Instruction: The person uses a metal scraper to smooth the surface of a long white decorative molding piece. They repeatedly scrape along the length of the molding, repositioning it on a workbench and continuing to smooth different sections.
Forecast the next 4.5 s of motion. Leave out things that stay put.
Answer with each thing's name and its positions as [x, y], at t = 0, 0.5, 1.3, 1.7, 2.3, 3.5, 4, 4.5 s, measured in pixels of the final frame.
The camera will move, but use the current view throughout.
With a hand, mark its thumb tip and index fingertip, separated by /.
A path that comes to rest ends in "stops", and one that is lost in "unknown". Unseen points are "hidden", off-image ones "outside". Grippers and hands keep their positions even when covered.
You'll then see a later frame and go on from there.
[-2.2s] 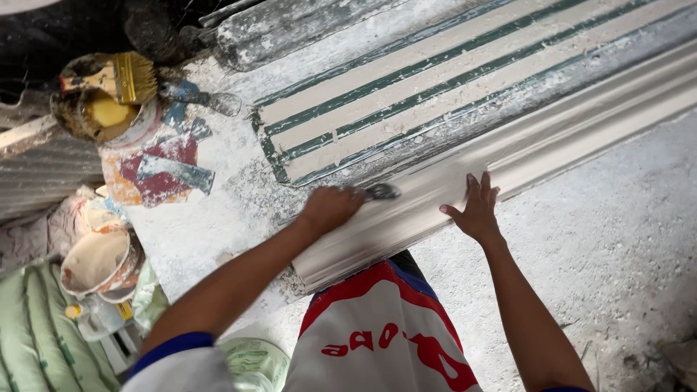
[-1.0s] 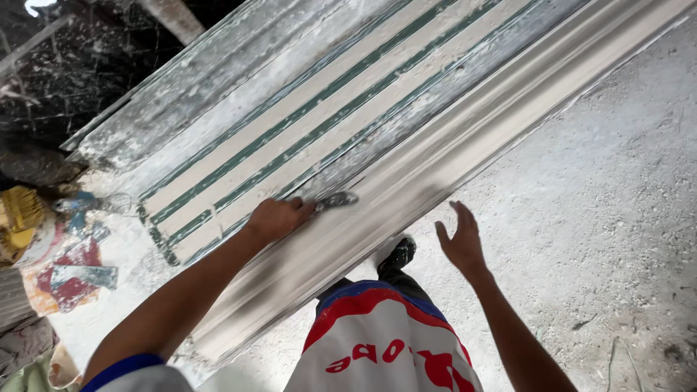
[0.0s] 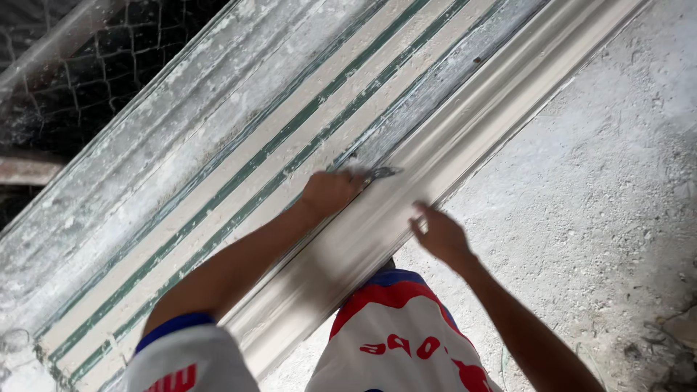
metal scraper: [376, 174] [412, 127] [489, 58] [535, 41] outside outside outside outside
left hand: [357, 189]/[362, 173] [390, 141]/[392, 129] [469, 79]/[471, 67] [513, 60]/[515, 53] outside outside outside outside
right hand: [410, 224]/[416, 207] [435, 167]/[459, 140] [542, 94]/[548, 77] [575, 70]/[585, 46] [625, 13]/outside outside outside outside

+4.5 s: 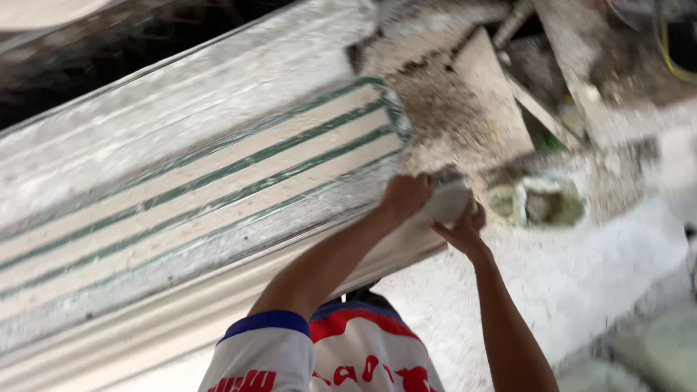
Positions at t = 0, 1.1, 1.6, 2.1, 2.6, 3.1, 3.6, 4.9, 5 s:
metal scraper: [441, 177] outside outside outside outside outside outside outside outside
left hand: [425, 191]/[424, 182] outside outside outside outside outside outside outside outside
right hand: [432, 225]/[475, 195] [152, 334]/[144, 326] [25, 377]/[38, 373] outside outside outside outside stops

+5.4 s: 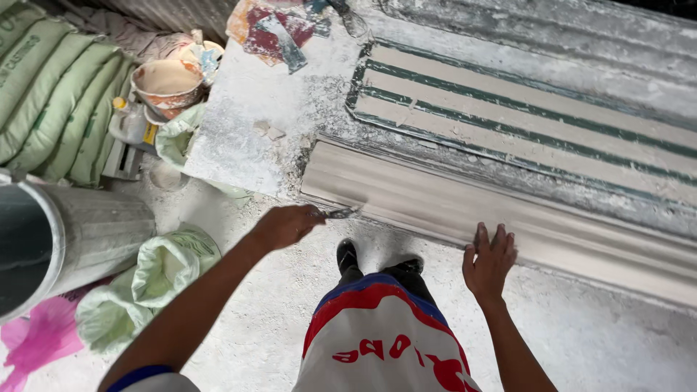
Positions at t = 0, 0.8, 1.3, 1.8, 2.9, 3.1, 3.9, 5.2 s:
metal scraper: [335, 213] [332, 203] [356, 206] [376, 211] [448, 233] [410, 223] [420, 220] [508, 259]
left hand: [311, 228]/[324, 225] [305, 210]/[317, 205] [330, 214]/[342, 208] [351, 221]/[366, 215] [421, 243]/[432, 237] [383, 233]/[399, 226] [398, 232]/[408, 226] [479, 273]/[493, 267]
right hand: [469, 248]/[480, 227] [475, 267]/[491, 249] [477, 269]/[493, 249] [475, 266]/[493, 244] [482, 265]/[490, 246] [483, 265]/[494, 244] [600, 310]/[630, 302] [593, 313]/[618, 303]

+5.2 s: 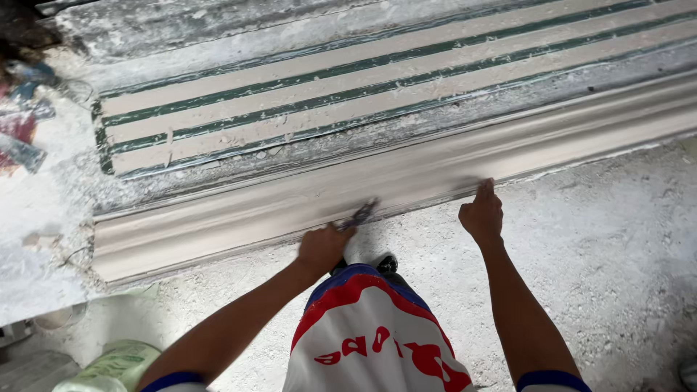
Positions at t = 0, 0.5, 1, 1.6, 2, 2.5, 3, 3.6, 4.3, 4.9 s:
metal scraper: [360, 215] [350, 221] [360, 216] [351, 219] [382, 208] [391, 208] [391, 203] [400, 188] [414, 200] [401, 206]
left hand: [342, 245]/[353, 230] [331, 249]/[344, 233] [336, 245]/[351, 231] [331, 248]/[343, 232] [362, 239]/[373, 226] [373, 234]/[383, 221] [379, 227]/[387, 215] [394, 207]/[398, 199] [399, 225]/[405, 215] [389, 227]/[396, 218]
right hand: [471, 206]/[484, 184] [475, 207]/[491, 178] [472, 206]/[491, 179] [473, 208]/[488, 182] [473, 208]/[486, 181] [475, 208]/[487, 179] [480, 203]/[486, 175] [546, 185]/[562, 160] [543, 170]/[582, 152] [547, 170]/[584, 150]

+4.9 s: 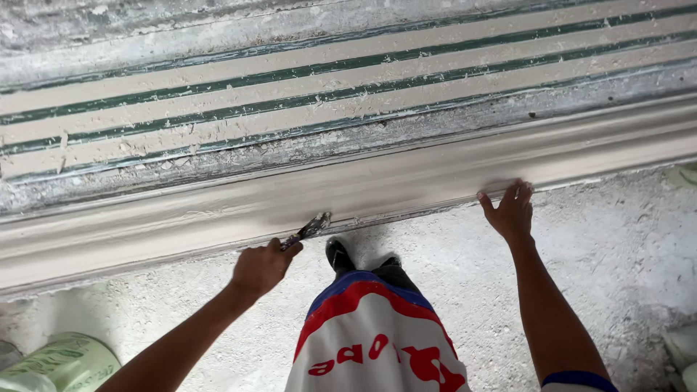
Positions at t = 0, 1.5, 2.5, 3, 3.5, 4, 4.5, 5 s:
metal scraper: [310, 229] [383, 211] [408, 201] [423, 206] [416, 204] [422, 205] [400, 202] [421, 203]
left hand: [294, 251]/[305, 240] [362, 245]/[371, 233] [383, 226]/[396, 216] [401, 231]/[412, 219] [397, 234]/[408, 222] [404, 231]/[415, 219] [383, 225]/[392, 215] [405, 230]/[415, 217]
right hand: [479, 196]/[519, 177] [475, 201]/[517, 180] [485, 198]/[523, 178] [491, 198]/[528, 177] [495, 201]/[527, 179] [504, 203]/[527, 180] [512, 203]/[525, 181] [552, 178]/[580, 162]

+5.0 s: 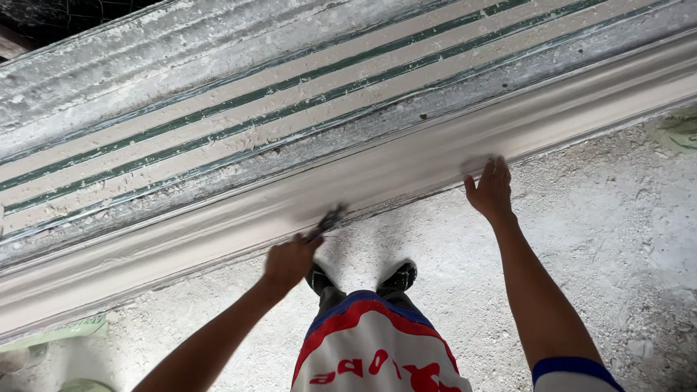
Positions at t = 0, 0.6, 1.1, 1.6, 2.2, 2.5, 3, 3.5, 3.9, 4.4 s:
metal scraper: [327, 222] [336, 220] [342, 215] [347, 213] [353, 218] [376, 214] [411, 206] [447, 187] [377, 197] [411, 190]
left hand: [313, 250]/[324, 236] [325, 249]/[332, 238] [321, 248]/[328, 235] [331, 246]/[336, 235] [338, 248]/[343, 241] [358, 248]/[365, 235] [393, 234]/[397, 228] [429, 215]/[432, 206] [365, 219]/[370, 210] [395, 221]/[402, 209]
right hand: [465, 175]/[491, 155] [466, 182]/[493, 160] [461, 184]/[489, 160] [463, 185]/[490, 163] [465, 187]/[493, 164] [465, 189]/[493, 166] [471, 192]/[499, 170] [483, 184]/[501, 163] [565, 148]/[601, 122] [558, 153]/[594, 126]

